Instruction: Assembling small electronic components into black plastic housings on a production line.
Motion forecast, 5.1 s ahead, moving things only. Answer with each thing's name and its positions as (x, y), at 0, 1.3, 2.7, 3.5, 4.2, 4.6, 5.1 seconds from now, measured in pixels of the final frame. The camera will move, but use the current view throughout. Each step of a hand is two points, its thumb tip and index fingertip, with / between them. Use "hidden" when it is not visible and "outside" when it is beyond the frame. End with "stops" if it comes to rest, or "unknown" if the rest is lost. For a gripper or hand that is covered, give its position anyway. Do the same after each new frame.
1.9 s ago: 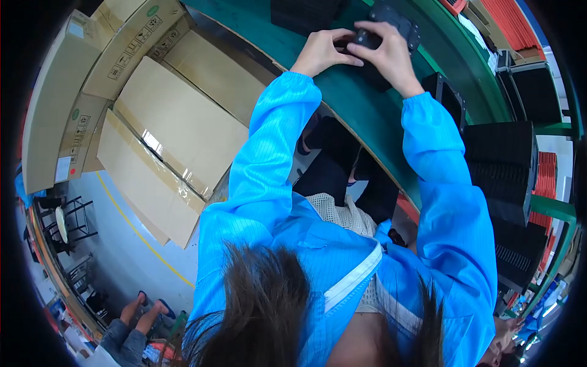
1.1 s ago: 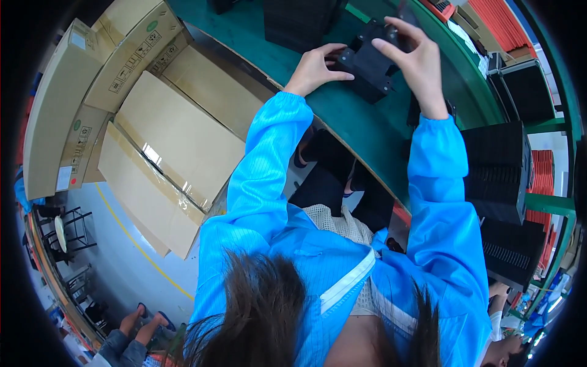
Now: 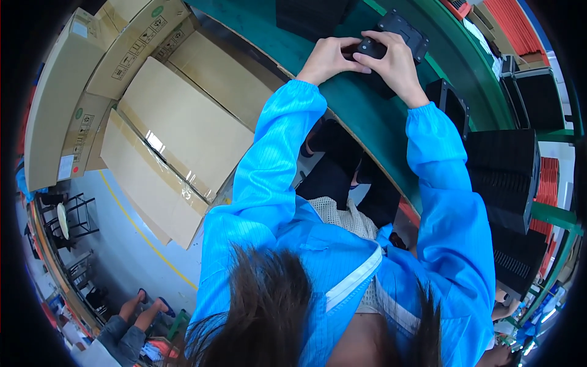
black plastic tray: (394, 42) (537, 179) stops
phone screen assembly: hidden (417, 50) (417, 50) (417, 50) (417, 50) (398, 41) (402, 38)
left hand: (367, 72)/(359, 44) (351, 69)/(355, 46) (420, 158)/(423, 133) (393, 60)/(375, 42) (352, 32)/(353, 34) (350, 37)/(355, 42) (351, 42)/(356, 47)
right hand: (359, 54)/(369, 33) (534, 220)/(550, 189) (430, 123)/(455, 107) (436, 124)/(453, 107) (391, 67)/(414, 47) (357, 34)/(394, 26) (380, 33)/(396, 26)

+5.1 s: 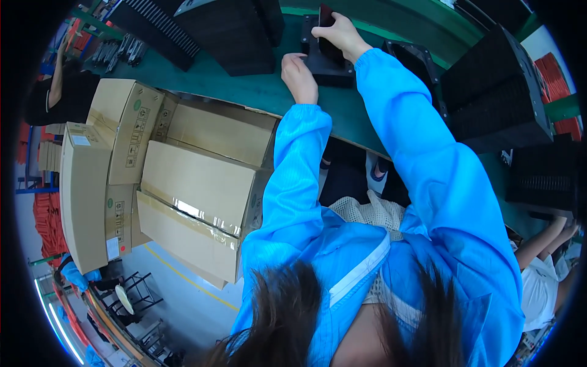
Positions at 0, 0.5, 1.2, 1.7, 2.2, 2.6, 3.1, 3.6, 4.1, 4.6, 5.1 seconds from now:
phone screen assembly: (327, 29) (381, 30) (418, 61) (433, 47) (465, 138) (473, 189) (496, 206) (512, 140) hidden hidden hidden
phone screen assembly: (417, 66) (416, 71) (415, 77) (430, 52) (437, 137) (449, 189) (477, 207) (506, 138) hidden hidden hidden
stack of phone screen assemblies: (506, 158) (506, 158) (506, 158) (506, 158) (506, 158) (506, 158) (506, 158) (506, 158) (505, 139) (504, 136) (496, 86)
left hand: (292, 58)/(301, 59) (289, 61)/(297, 60) (375, 81)/(376, 75) (375, 72)/(377, 66) (427, 95)/(432, 69) (447, 152)/(456, 138) (486, 197)/(486, 175) (468, 205)/(474, 202) (465, 200)/(470, 201) (461, 199)/(466, 199) (451, 194)/(455, 196)
right hand: (313, 36)/(325, 19) (367, 26)/(363, 8) (404, 82)/(408, 57) (426, 68)/(428, 49) (457, 138)/(451, 105) (456, 200)/(461, 177) (459, 237)/(486, 201) (497, 146)/(515, 138) (488, 132)/(511, 127) (486, 132)/(509, 126) (481, 93)/(497, 84)

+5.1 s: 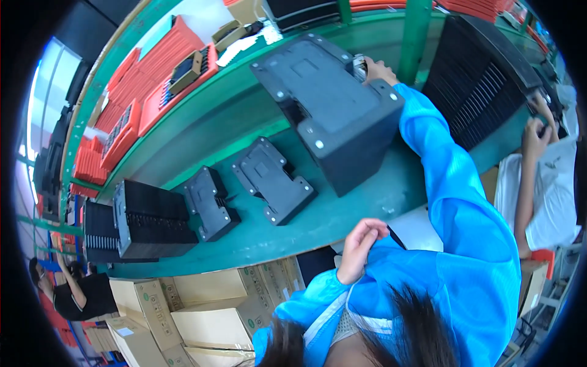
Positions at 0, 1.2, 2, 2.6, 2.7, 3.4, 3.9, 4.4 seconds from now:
black plastic tray: (273, 180) (273, 180) (250, 179) (319, 77) stops
black plastic tray: (211, 204) (211, 204) (211, 204) (207, 194) (209, 192) (192, 198) (117, 208) (117, 209)
stack of phone screen assemblies: (360, 67) hidden hidden hidden hidden (210, 173) stops
left hand: (377, 231)/(384, 226) (292, 222)/(273, 206) (291, 214)/(273, 201) (222, 243)/(206, 242) (222, 236)/(202, 235) (229, 226)/(205, 213) (230, 225)/(207, 211) (230, 225)/(211, 212)
right hand: (361, 85)/(367, 57) (317, 232)/(304, 222) (255, 210)/(242, 190) (212, 231)/(201, 218) (214, 228)/(204, 214) (201, 223)/(187, 205) (114, 232)/(100, 214) (124, 247)/(116, 231)

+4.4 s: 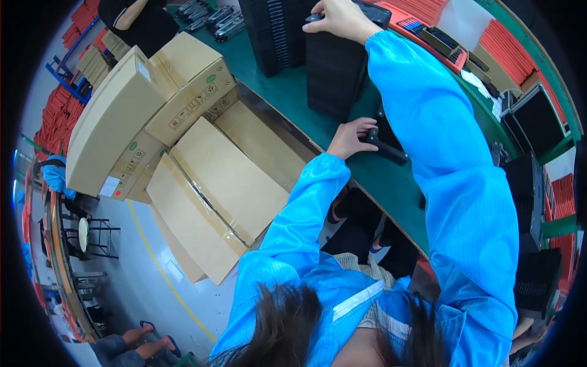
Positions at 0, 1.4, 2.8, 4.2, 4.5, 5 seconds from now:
black plastic tray: (353, 15) (322, 11) stops
phone screen assembly: (389, 130) (410, 111) (453, 161) (488, 284) (486, 259) (489, 264)
phone screen assembly: (453, 165) (453, 165) (449, 167) (488, 285) (484, 260) (489, 264)
left hand: (376, 149)/(376, 123) (375, 149)/(374, 127) (427, 212)/(428, 188) (416, 205)/(417, 185) (418, 206)/(419, 185) (418, 208)/(423, 185)
right hand: (306, 30)/(316, 16) (395, 109)/(398, 104) (445, 175)/(459, 156) (489, 291)/(502, 283) (489, 255)/(498, 248) (475, 266)/(479, 262)

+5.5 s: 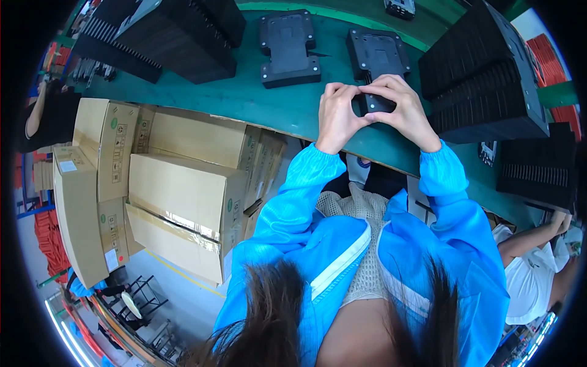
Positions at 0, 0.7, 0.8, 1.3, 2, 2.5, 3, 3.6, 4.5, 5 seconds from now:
black plastic tray: (380, 68) (518, 61) stops
black plastic tray: (289, 48) (284, 38) (283, 41) (284, 42) (284, 38) (286, 38) (276, 19) outside outside outside
left hand: (369, 118)/(361, 94) (278, 92)/(249, 75) (272, 90)/(243, 69) (286, 86)/(258, 55) (285, 84)/(252, 55) (289, 82)/(265, 59) (286, 81)/(259, 55) stops
right hand: (374, 119)/(365, 90) (272, 74)/(264, 54) (268, 80)/(261, 60) (266, 79)/(258, 61) (274, 77)/(266, 56) (279, 78)/(268, 57) (276, 47)/(270, 24) unknown

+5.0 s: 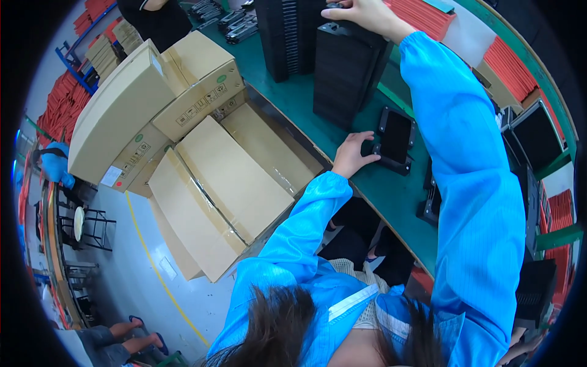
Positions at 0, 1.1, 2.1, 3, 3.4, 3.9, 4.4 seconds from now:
black plastic tray: (356, 13) (352, 16) (343, 24) (342, 19) (344, 17) (337, 18) (359, 19)
left hand: (376, 156)/(372, 130) (378, 157)/(373, 136) (375, 158)/(372, 138) (378, 160)/(375, 140) (388, 152)/(392, 136) (347, 43)/(304, 8) (367, 42)/(333, 3)
right hand: (327, 18)/(330, 9) (317, 26)/(325, 17) (318, 19)/(317, 10) (371, 22)/(329, 2) (377, 10)/outside (353, 9)/(361, 10) (384, 12)/(383, 12)

